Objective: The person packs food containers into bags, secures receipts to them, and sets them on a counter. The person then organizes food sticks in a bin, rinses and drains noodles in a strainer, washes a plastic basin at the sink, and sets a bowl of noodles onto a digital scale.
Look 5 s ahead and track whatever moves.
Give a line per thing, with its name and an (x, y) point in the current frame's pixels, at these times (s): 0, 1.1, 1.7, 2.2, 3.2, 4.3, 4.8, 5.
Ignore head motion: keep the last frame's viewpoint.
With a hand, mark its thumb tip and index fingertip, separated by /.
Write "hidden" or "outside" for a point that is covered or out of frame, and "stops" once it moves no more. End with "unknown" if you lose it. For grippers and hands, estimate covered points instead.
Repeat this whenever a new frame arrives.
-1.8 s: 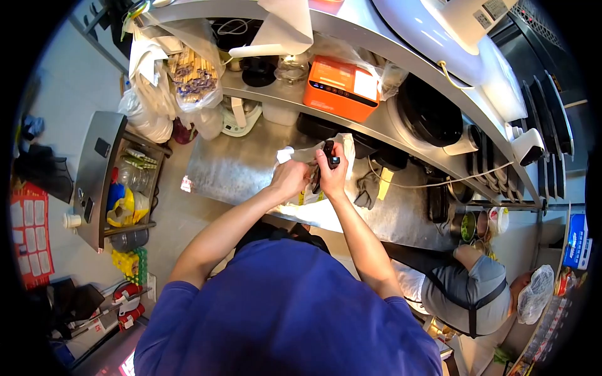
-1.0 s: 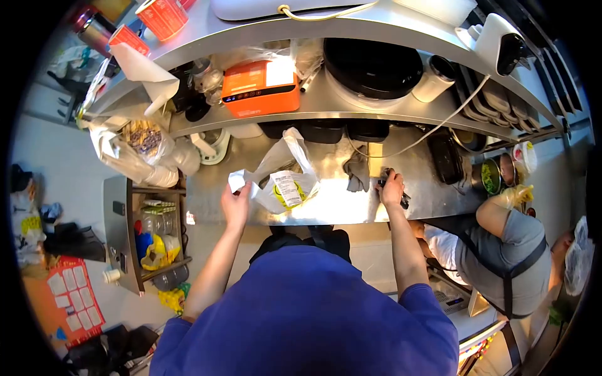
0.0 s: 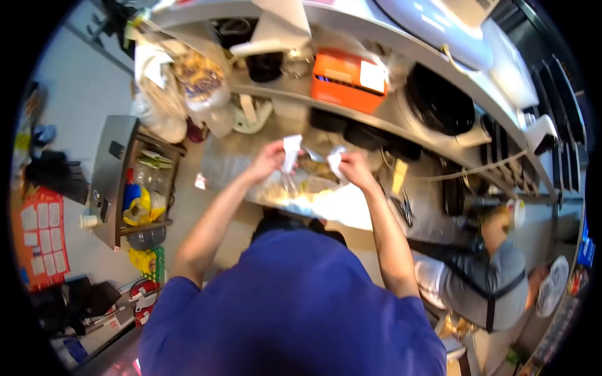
red seal sticker: hidden hidden hidden hidden outside hidden (330, 154) (337, 139)
left hand: (290, 153)/(298, 143) (304, 160)/(307, 156) (273, 153)/(279, 154) (315, 147)/(315, 148) outside unknown
right hand: (337, 167)/(334, 167) (341, 161)/(342, 162) (349, 160)/(344, 158) (307, 148)/(302, 147) outside unknown

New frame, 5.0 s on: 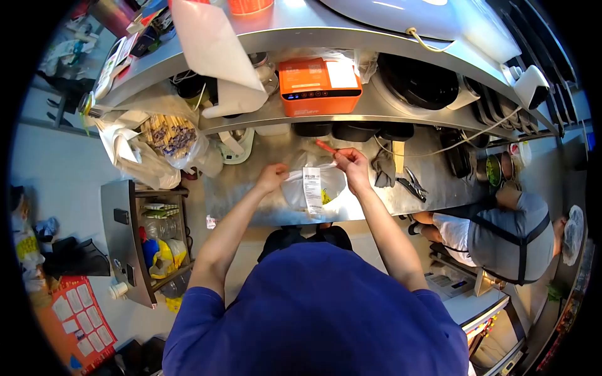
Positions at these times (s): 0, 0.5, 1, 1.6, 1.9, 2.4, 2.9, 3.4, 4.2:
white takeout bag with stapled receipt: (311, 184) (311, 184) (315, 178) (317, 179) (315, 180) (311, 180) (315, 172) (340, 151) (363, 200)
red seal sticker: (326, 148) (279, 133) (297, 168) (303, 165) hidden hidden hidden (330, 115) (367, 181)
left hand: (286, 171)/(287, 162) (301, 159)/(297, 145) (292, 148)/(288, 141) (294, 156)/(289, 148) (292, 169)/(287, 158) (284, 191)/(286, 190) (285, 184)/(289, 177) (309, 167)/(314, 160) (331, 194)/(341, 189)
right hand: (336, 155)/(337, 154) (293, 137)/(294, 134) (302, 166)/(307, 164) (300, 169)/(307, 162) (304, 171)/(306, 164) (308, 206)/(300, 196) (339, 140)/(341, 140) (344, 75)/(355, 71) (392, 261)/(393, 253)

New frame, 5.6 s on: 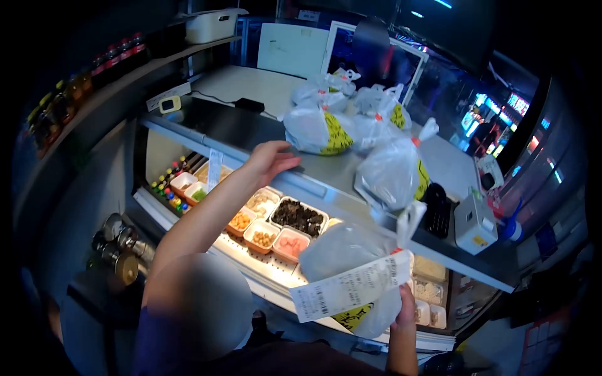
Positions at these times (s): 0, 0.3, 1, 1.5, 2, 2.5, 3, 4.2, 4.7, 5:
white takeout bag with stapled receipt: (353, 277) (371, 273) (336, 231) (320, 169) (296, 157) (304, 163) (291, 162) (248, 177) (246, 173) (245, 156)
red seal sticker: (397, 252) (421, 257) (388, 210) (363, 194) (335, 176) (348, 177) (328, 183) (235, 195) (224, 152) (218, 127)
wide round white takeout bag with yellow print: (318, 130) (309, 123) (294, 115) stops
tall white takeout bag with yellow print: (392, 174) (392, 174) (392, 174) (392, 174) (392, 174) (392, 174) (392, 174) (400, 181) (387, 170) (375, 144)
left hand: (286, 142)/(288, 147) (287, 120)/(289, 126) (264, 108)/(268, 112) (268, 176)/(280, 152) (259, 166)/(261, 155) (266, 177)/(265, 159) (252, 181)/(254, 160) (202, 183)/(212, 170) (199, 175)/(211, 163) (193, 151)/(208, 144)
right hand: (396, 288)/(387, 274) (392, 285)/(386, 272) (366, 232)/(357, 222) (316, 182)/(331, 172) (277, 177)/(302, 166) (287, 179)/(307, 170) (275, 182)/(294, 171) (415, 177)/(411, 176) (405, 181)/(403, 178) (383, 161)/(381, 162)

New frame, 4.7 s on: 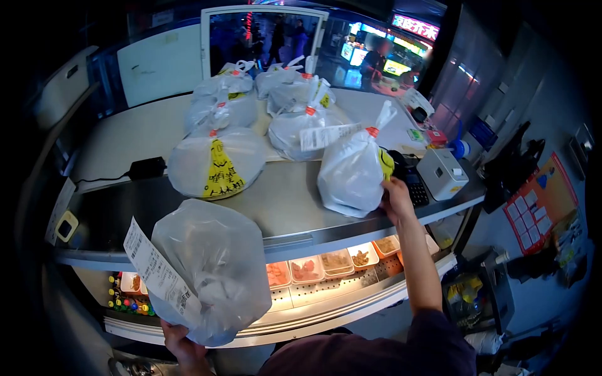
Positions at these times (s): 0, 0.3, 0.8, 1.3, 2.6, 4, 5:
white takeout bag with stapled receipt: (209, 271) (196, 258) (118, 198) (135, 133) (165, 128) (165, 128) hidden
red seal sticker: (167, 266) (138, 240) (98, 195) (130, 131) (161, 111) hidden hidden
tall white takeout bag with yellow print: (354, 174) (329, 150) (323, 157) stops
long printed order receipt: (174, 289) (174, 289) (174, 289) (174, 289) (174, 289) (176, 291) outside
left hand: (179, 328)/(169, 294) (148, 311)/(151, 282) (76, 226)/(88, 213) (108, 126)/(117, 127) (123, 89)/(121, 87) outside outside
right hand: (381, 178)/(374, 174) (350, 170)/(346, 170) (371, 183)/(368, 186) (362, 186)/(363, 195) (356, 189)/(358, 198) (185, 311)/(180, 305) outside

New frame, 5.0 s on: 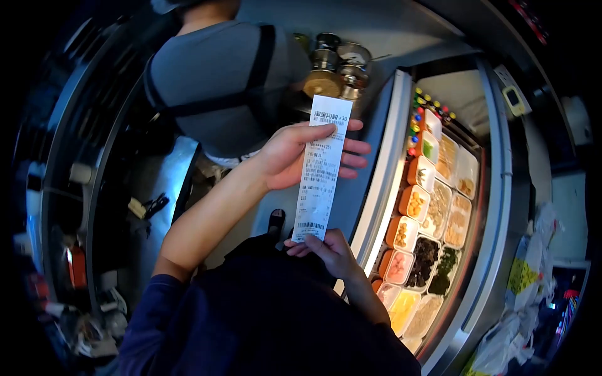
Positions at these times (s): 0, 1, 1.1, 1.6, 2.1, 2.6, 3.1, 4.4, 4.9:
long printed order receipt: (321, 169) (107, 256) (100, 266) (86, 275) (86, 257) (91, 258) (135, 280) (114, 336) hidden
left hand: (332, 123)/(358, 127) (82, 235)/(92, 217) (75, 248)/(82, 232) (65, 269)/(68, 252) (62, 254)/(65, 240) (73, 254)/(78, 245) (127, 275)/(129, 276) unknown
right hand: (309, 234)/(293, 235) (150, 294)/(154, 297) (139, 300)/(143, 303) (112, 300)/(118, 303) (110, 264)/(111, 264) (126, 234)/(129, 233) (150, 237)/(152, 233) unknown

